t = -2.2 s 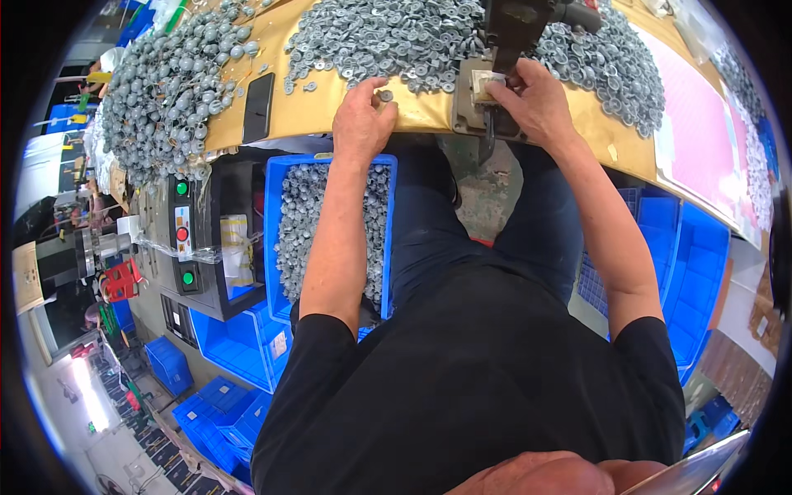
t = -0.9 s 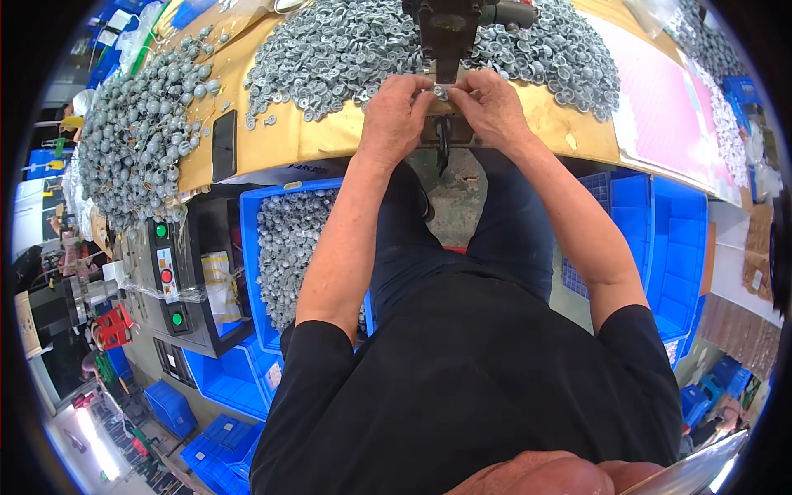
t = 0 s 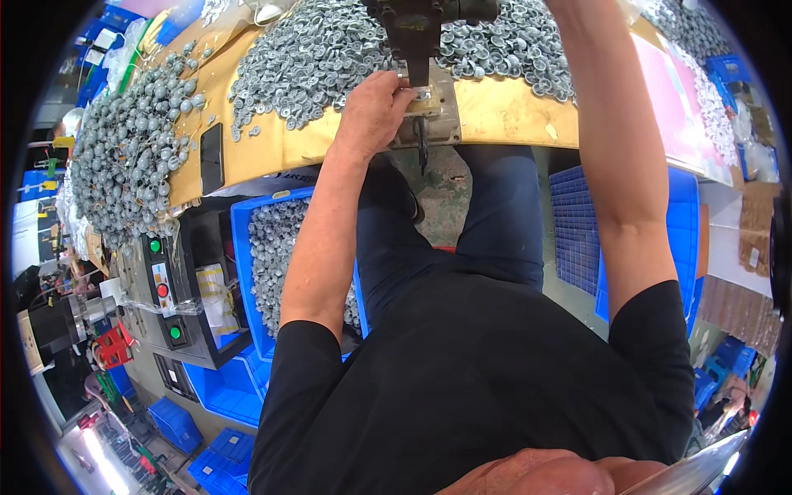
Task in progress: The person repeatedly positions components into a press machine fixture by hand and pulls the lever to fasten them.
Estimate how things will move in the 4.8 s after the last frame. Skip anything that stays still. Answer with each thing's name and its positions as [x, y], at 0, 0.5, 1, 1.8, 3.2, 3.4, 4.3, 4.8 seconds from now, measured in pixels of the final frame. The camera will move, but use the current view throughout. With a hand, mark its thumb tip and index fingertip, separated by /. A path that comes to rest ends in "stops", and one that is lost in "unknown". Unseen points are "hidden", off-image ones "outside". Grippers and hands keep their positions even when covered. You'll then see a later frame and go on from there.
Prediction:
small grey plastic disc: [420, 94] [411, 99] [318, 146] hidden hidden hidden hidden hidden
grey plastic dome cap: hidden hidden hidden hidden hidden [514, 112] [457, 98] [422, 92]
left hand: [412, 90]/[406, 87] [408, 96]/[402, 91] [312, 149]/[313, 146] [283, 230]/[282, 231] [354, 120]/[349, 109] [342, 117]/[336, 111] [347, 134]/[347, 118] [362, 134]/[362, 120]

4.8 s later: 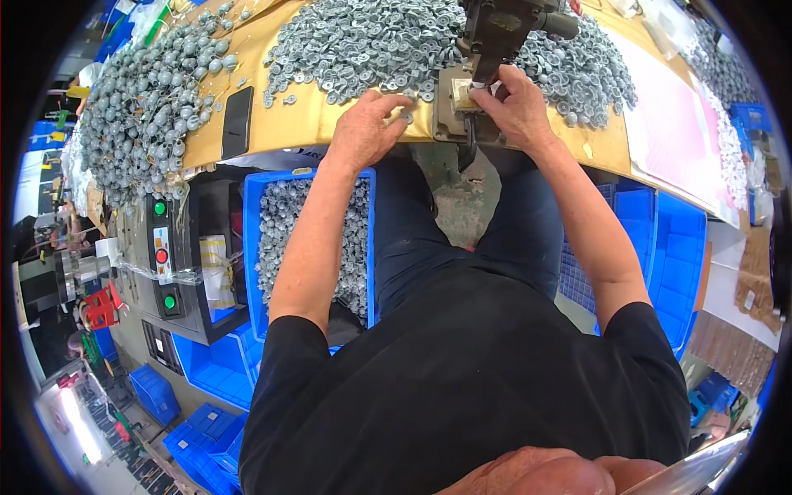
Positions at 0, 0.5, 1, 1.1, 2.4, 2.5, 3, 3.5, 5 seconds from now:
left hand: [406, 119]/[407, 105] [402, 114]/[395, 108] [390, 107]/[376, 101] [392, 106]/[373, 101] [446, 92]/[442, 89] [441, 91]/[441, 96] [464, 121]/[461, 111] [457, 88]/[455, 79] [457, 86]/[454, 82]
right hand: [478, 90]/[488, 83] [482, 90]/[487, 91] [481, 85]/[487, 85] [480, 85]/[488, 83] [479, 84]/[483, 82] [489, 85]/[492, 82] [471, 109]/[475, 121] [480, 89]/[489, 97] unknown

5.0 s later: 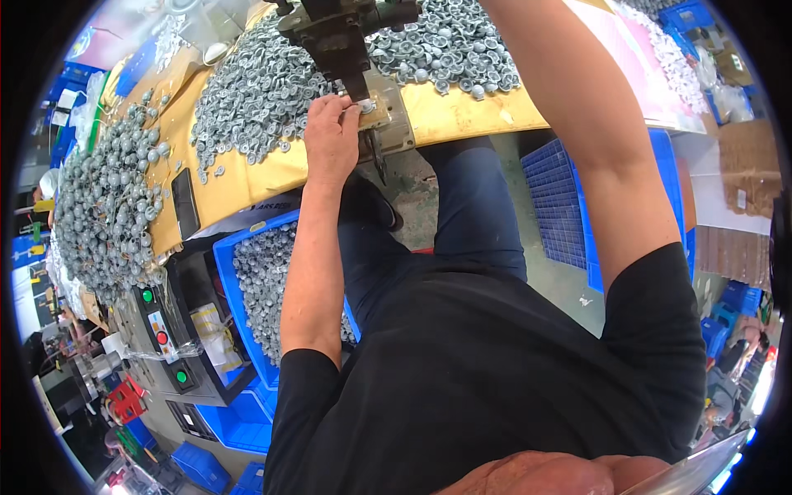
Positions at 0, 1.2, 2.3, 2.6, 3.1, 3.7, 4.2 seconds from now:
left hand: [355, 106]/[352, 103] [293, 142]/[283, 139] [352, 111]/[348, 104] [357, 105]/[350, 99] [360, 102]/[354, 99] [357, 112]/[346, 103] [358, 104]/[354, 99]

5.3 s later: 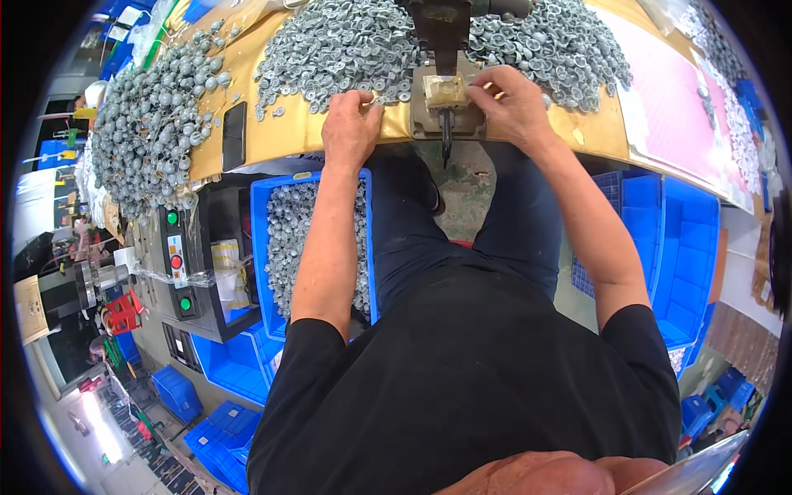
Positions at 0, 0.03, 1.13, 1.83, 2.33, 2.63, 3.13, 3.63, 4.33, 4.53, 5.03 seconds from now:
small grey plastic disc: [376, 100] [377, 100] [448, 84] [444, 87] [451, 85] [348, 127] hidden hidden hidden hidden hidden
left hand: [381, 104]/[370, 95] [380, 105]/[369, 97] [439, 83]/[434, 76] [439, 86]/[435, 73] [437, 83]/[432, 78] [339, 133]/[335, 127] [324, 110]/[310, 103] [334, 109]/[323, 103] [302, 106]/[300, 113] [302, 107]/[301, 109] [316, 109]/[306, 106]
right hand: [481, 88]/[486, 80] [469, 89]/[476, 80] [459, 82]/[467, 82] unknown

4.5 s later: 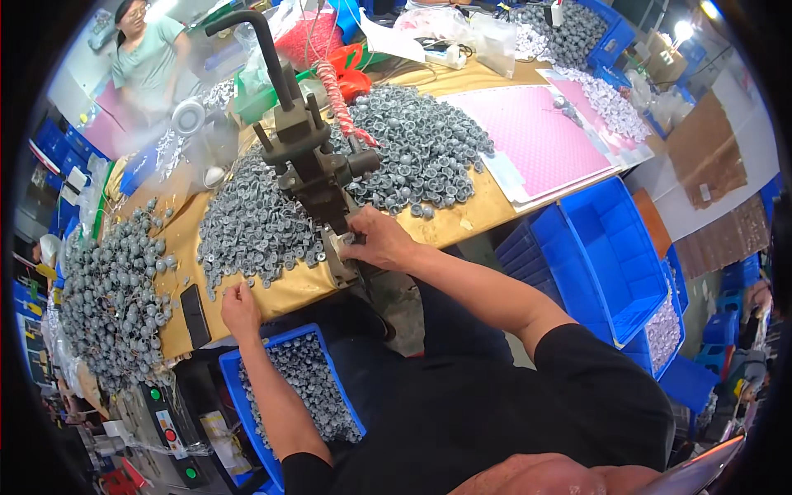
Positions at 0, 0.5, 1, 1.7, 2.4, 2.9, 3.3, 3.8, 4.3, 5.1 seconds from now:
small grey plastic disc: hidden [250, 282] [304, 261] [347, 235] [348, 235] [346, 235] [273, 327] hidden hidden hidden
left hand: [241, 285]/[240, 286] [252, 284]/[243, 282] [298, 265]/[293, 261] [342, 236]/[334, 233] [343, 240]/[335, 234] [339, 235]/[334, 232] [268, 330]/[261, 327] [267, 280]/[255, 277] [274, 277]/[266, 279] [272, 296]/[265, 285]
right hand: [343, 248]/[354, 233] [352, 231]/[358, 227] [353, 228]/[359, 227] [355, 228]/[360, 227] [352, 229]/[368, 214] unknown

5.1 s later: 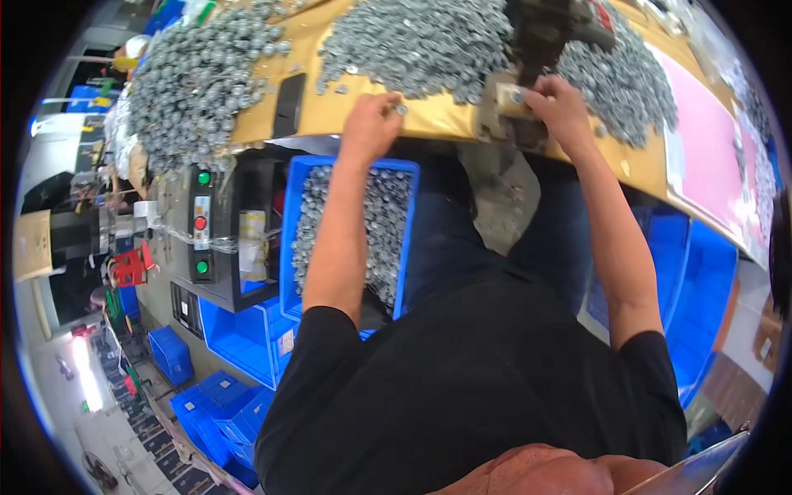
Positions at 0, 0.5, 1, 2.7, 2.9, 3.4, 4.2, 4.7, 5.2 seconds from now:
small grey plastic disc: [401, 109] [434, 103] [524, 101] [524, 96] [467, 111] [353, 156] hidden hidden hidden
left hand: [401, 112]/[398, 98] [432, 105]/[429, 97] [518, 96]/[515, 85] [515, 92]/[509, 86] [468, 104]/[466, 97] [336, 138]/[334, 139] [397, 40]/[369, 34] [288, 70]/[285, 79] [310, 53]/[306, 53]

